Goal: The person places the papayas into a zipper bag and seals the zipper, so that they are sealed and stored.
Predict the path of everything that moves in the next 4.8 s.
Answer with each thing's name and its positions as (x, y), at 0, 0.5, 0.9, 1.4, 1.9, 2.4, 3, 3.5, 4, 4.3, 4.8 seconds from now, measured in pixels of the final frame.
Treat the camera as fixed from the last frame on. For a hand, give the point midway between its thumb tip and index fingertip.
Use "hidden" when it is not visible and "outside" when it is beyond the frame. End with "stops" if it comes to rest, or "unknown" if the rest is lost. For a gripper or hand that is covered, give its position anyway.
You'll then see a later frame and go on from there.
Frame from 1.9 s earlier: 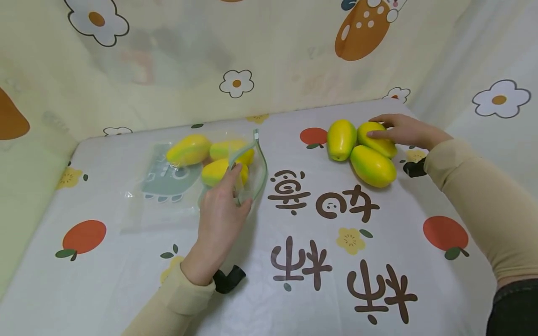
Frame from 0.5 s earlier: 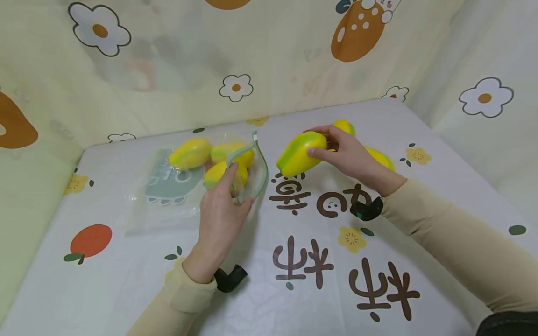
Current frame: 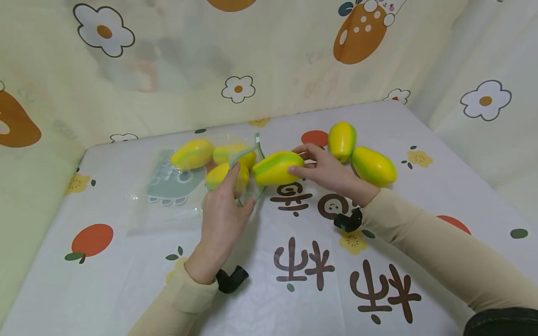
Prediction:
yellow-green papaya: (278, 169) (265, 177) (256, 181) (238, 183) (214, 190) stops
yellow-green papaya: (374, 166) (374, 166) (374, 166) (374, 166) (374, 166) (374, 166) (373, 168) (378, 167) (392, 168) (396, 165) (369, 159)
right hand: (299, 162) (285, 171) (275, 175) (265, 177) (275, 172) (355, 141) (378, 162) (385, 165) (397, 165) (402, 161) (382, 156)

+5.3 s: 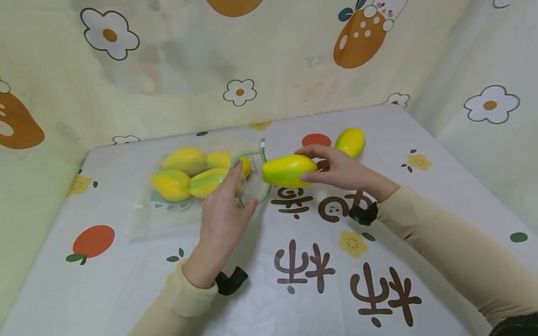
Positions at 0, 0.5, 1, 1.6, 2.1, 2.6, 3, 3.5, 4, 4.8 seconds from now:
yellow-green papaya: (289, 171) (268, 183) (262, 187) (252, 185) (227, 193) stops
yellow-green papaya: (350, 144) (350, 144) (350, 144) (350, 144) (350, 144) (350, 144) (350, 144) (350, 144) (345, 147) (360, 156)
right hand: (307, 165) (283, 178) (276, 183) (269, 184) (258, 186) (278, 180) (325, 150) (365, 124) (356, 129) (373, 144)

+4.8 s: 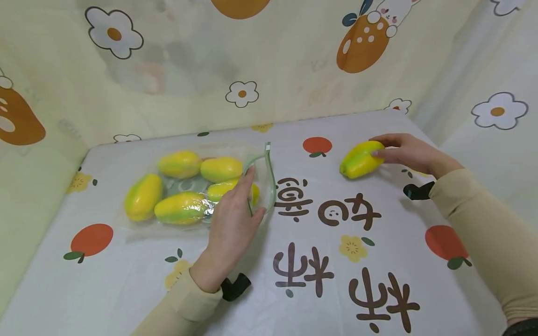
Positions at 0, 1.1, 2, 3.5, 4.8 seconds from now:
yellow-green papaya: (362, 160) (307, 166) (262, 167) (209, 180) (209, 180)
left hand: (268, 188) (259, 176) (266, 182) (263, 180) (284, 215)
right hand: (374, 148) (330, 164) (282, 165) (284, 165) (302, 149)

